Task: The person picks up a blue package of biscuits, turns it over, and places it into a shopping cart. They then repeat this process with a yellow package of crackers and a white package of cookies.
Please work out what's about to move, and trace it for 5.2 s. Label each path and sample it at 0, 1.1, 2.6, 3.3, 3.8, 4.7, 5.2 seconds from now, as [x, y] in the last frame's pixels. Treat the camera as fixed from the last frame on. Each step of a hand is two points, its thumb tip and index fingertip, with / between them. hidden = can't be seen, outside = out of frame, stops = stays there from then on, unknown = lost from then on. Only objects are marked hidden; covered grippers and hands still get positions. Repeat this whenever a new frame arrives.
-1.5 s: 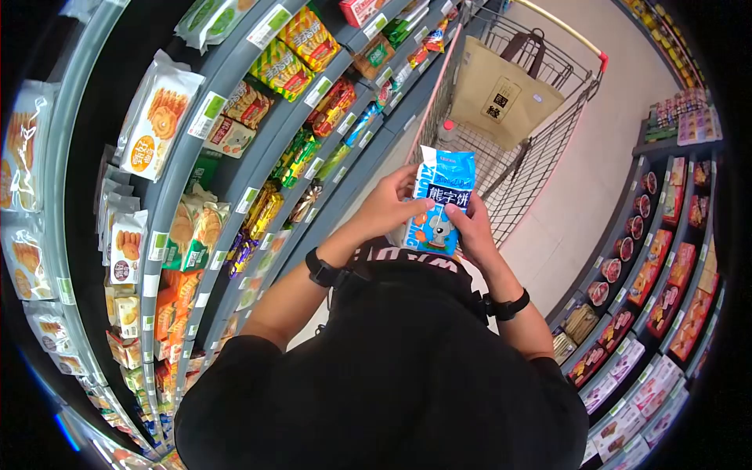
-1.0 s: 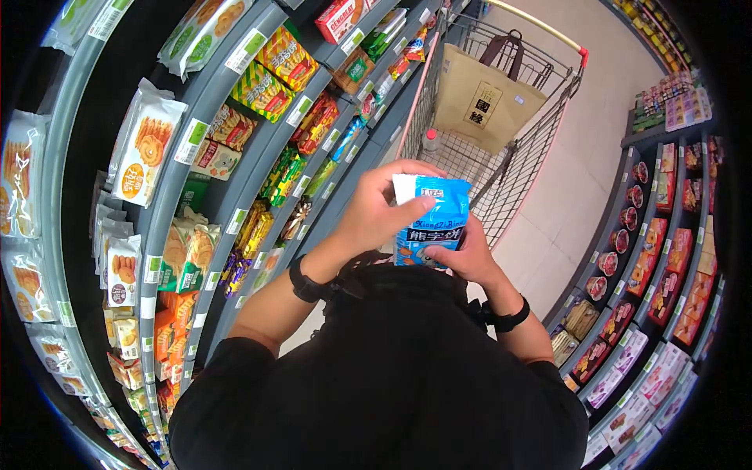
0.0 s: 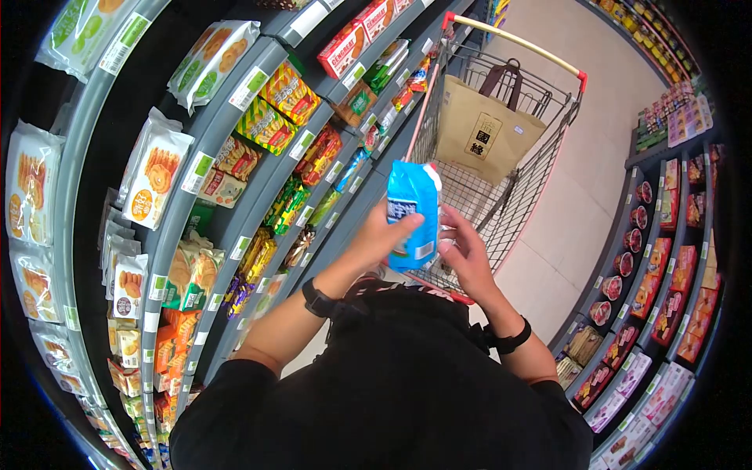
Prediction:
blue biscuit bag: [412, 216] [422, 226] [389, 242] stops
cream koala biscuit bag: [221, 188] [221, 188] hidden [220, 204] [393, 223] [394, 271] [375, 286]
left hand: [418, 219]/[414, 195] [428, 234]/[420, 218] [223, 201]/[217, 197] [229, 211]/[209, 201] [389, 218]/[381, 189] [361, 243]/[378, 238] [338, 259]/[357, 255]
right hand: [438, 248]/[447, 209] [437, 231]/[431, 227] [424, 246]/[430, 242] [441, 234]/[440, 233] [398, 253]/[398, 221] [400, 299]/[399, 262] [384, 310]/[383, 265]

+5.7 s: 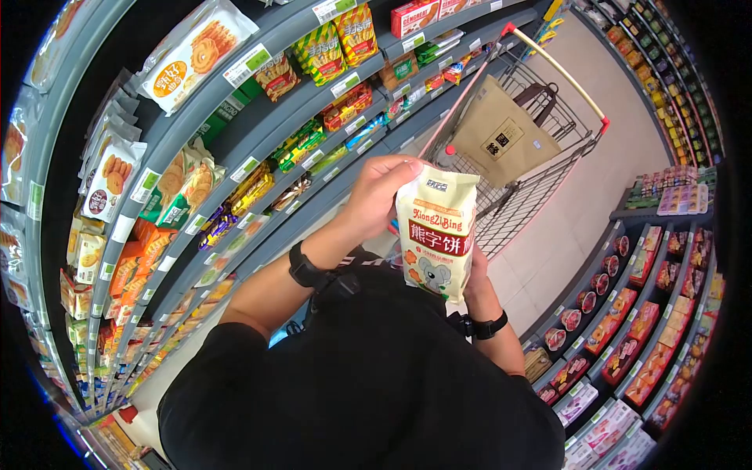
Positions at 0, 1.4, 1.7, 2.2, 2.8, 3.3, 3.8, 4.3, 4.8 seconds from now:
cream koala biscuit bag: [436, 233] [431, 198] [426, 224] [431, 237] [445, 226] [478, 218] stops
red and yellow striped biscuit bag: [276, 76] [276, 76] [276, 76] [276, 76] hidden hidden [273, 85] [430, 181] [463, 211]
left hand: [416, 164]/[435, 175] [432, 187]/[440, 184] [419, 207]/[414, 210] [407, 192]/[407, 191] [257, 104]/[244, 99] [258, 85]/[247, 80] [274, 102]/[256, 82] [427, 162]/[423, 144] [464, 164]/[469, 172]
right hand: [468, 230]/[425, 223] [456, 210]/[455, 194] [431, 231]/[430, 225] [433, 230]/[432, 231] [435, 194]/[435, 196] [443, 209]/[441, 209] [448, 219]/[445, 216] [444, 205]/[439, 172] [463, 228]/[465, 201]

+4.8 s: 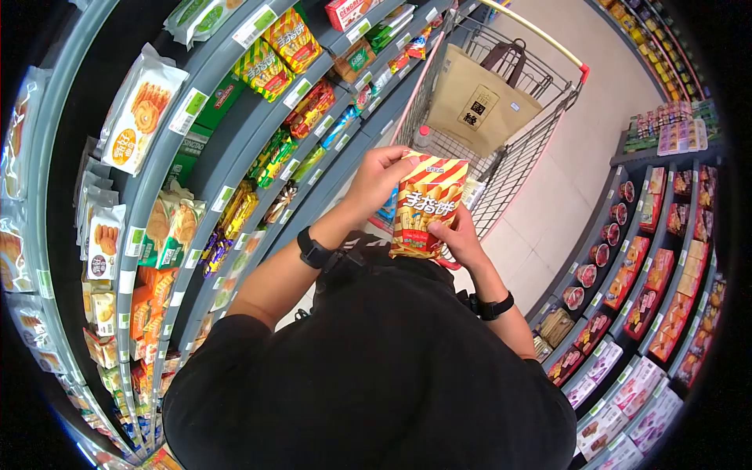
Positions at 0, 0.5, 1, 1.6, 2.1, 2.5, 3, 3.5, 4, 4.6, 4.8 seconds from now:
red and yellow striped biscuit bag: [428, 206] [400, 198] [417, 185] [412, 192] [417, 187] [432, 198] [412, 212] [409, 214] [361, 208] stops
left hand: [415, 159]/[424, 164] [375, 146]/[388, 147] [403, 188]/[391, 161] [410, 188]/[418, 194] [408, 177]/[418, 177] [421, 188]/[428, 186] [417, 206]/[411, 199] [398, 227]/[400, 222] [300, 246]/[331, 240] [250, 231]/[294, 225] [254, 232]/[290, 228]
right hand: [430, 224]/[431, 193] [414, 217]/[407, 188] [431, 190]/[427, 180] [435, 195]/[418, 186] [454, 183]/[429, 176] [452, 192]/[427, 187] [423, 213]/[413, 213] [421, 219]/[422, 221] [371, 133]/[371, 118] [252, 86]/[242, 70] [260, 80]/[243, 61]

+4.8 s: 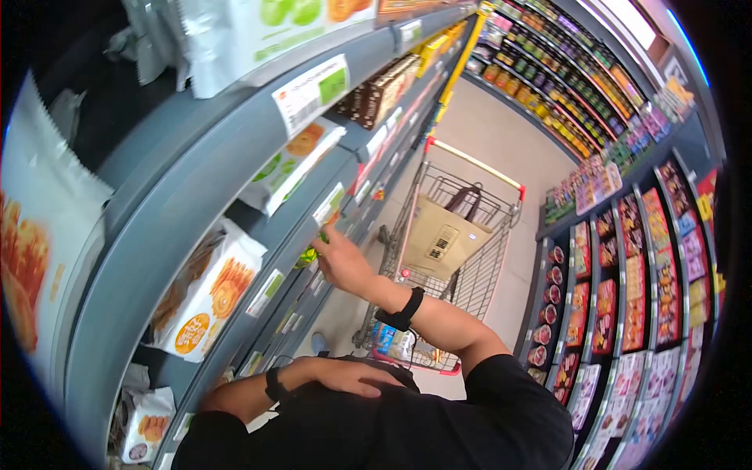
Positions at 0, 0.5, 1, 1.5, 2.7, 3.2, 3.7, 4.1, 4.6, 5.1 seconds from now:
green and yellow striped biscuit bag: [309, 254] [318, 263] [373, 308] [445, 333] [370, 353] [368, 359] [363, 361] [382, 346] [355, 347] [359, 345]
left hand: [378, 398]/[402, 386] [374, 403]/[403, 391] [396, 412]/[427, 395] [448, 355]/[444, 318] [376, 381]/[354, 345] [346, 346]/[348, 337] [330, 352]/[336, 341] outside/[325, 465] outside outside
right hand: [326, 258]/[308, 236] [338, 277]/[331, 264] [402, 317]/[400, 308] [472, 334]/[473, 327] [378, 369]/[373, 349] [375, 372]/[368, 353] [371, 373]/[366, 358] [385, 357]/[379, 344] [358, 359]/[352, 350] [363, 355]/[356, 346]

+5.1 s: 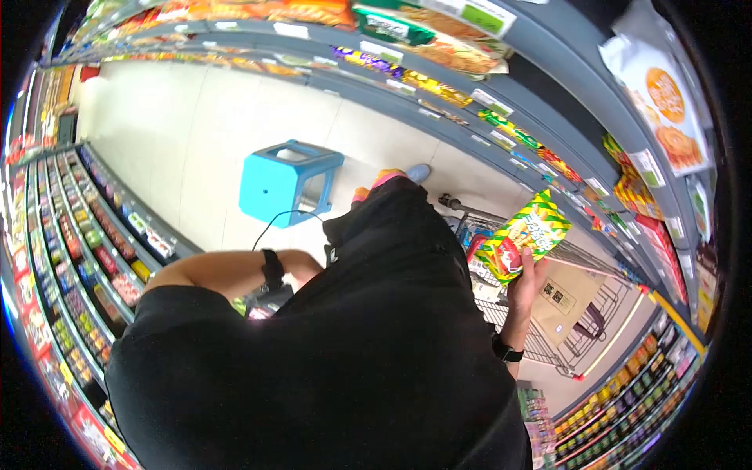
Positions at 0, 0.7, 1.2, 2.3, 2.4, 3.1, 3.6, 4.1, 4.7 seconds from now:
green and yellow striped biscuit bag: [523, 239] [520, 240] [523, 237] [529, 261] [528, 260] [498, 268] [499, 288] [478, 280] [481, 260]
left hand: [327, 297]/[327, 302] [303, 269]/[303, 271] [545, 223]/[553, 207] [602, 248]/[600, 254] [606, 242]/[605, 249] [533, 275]/[531, 261] [530, 297]/[515, 297] [500, 293]/[496, 279] [623, 171]/[622, 154]
right hand: [528, 250]/[530, 239] [534, 256]/[534, 244] [541, 264]/[543, 245] [543, 314]/[547, 262] [556, 311]/[543, 260] [518, 296]/[516, 287] [524, 322]/[522, 302] [491, 302]/[490, 296] [532, 265]/[538, 256]

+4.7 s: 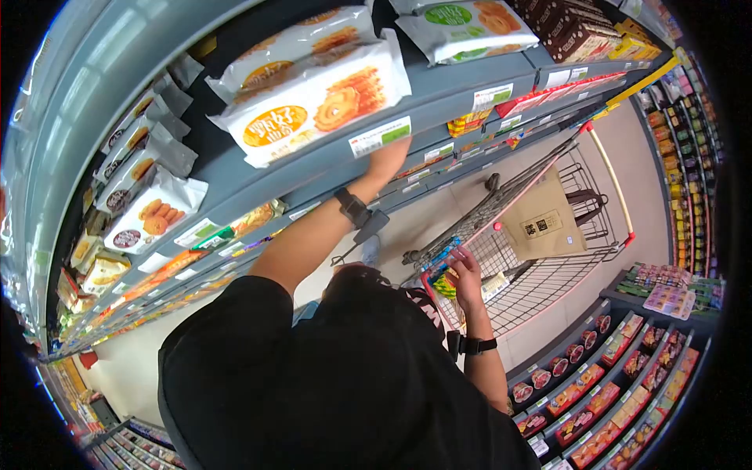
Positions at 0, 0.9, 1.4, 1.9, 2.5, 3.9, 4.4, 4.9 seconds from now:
green and yellow striped biscuit bag: [418, 125] [407, 157] [496, 300] [508, 330] [513, 333] [502, 319] [504, 308] [510, 307]
left hand: [417, 131]/[407, 119] [406, 176]/[381, 148] [494, 317]/[490, 282] [536, 321]/[537, 308] [539, 322]/[542, 306] [512, 327]/[511, 296] [505, 325]/[499, 284] [511, 321]/[509, 283]
right hand: [455, 262]/[458, 248] [477, 298]/[474, 284] [503, 334]/[497, 300] [505, 356]/[511, 322] [537, 352]/[517, 328] [507, 349]/[510, 316] [516, 330]/[506, 313] [525, 329]/[515, 310]

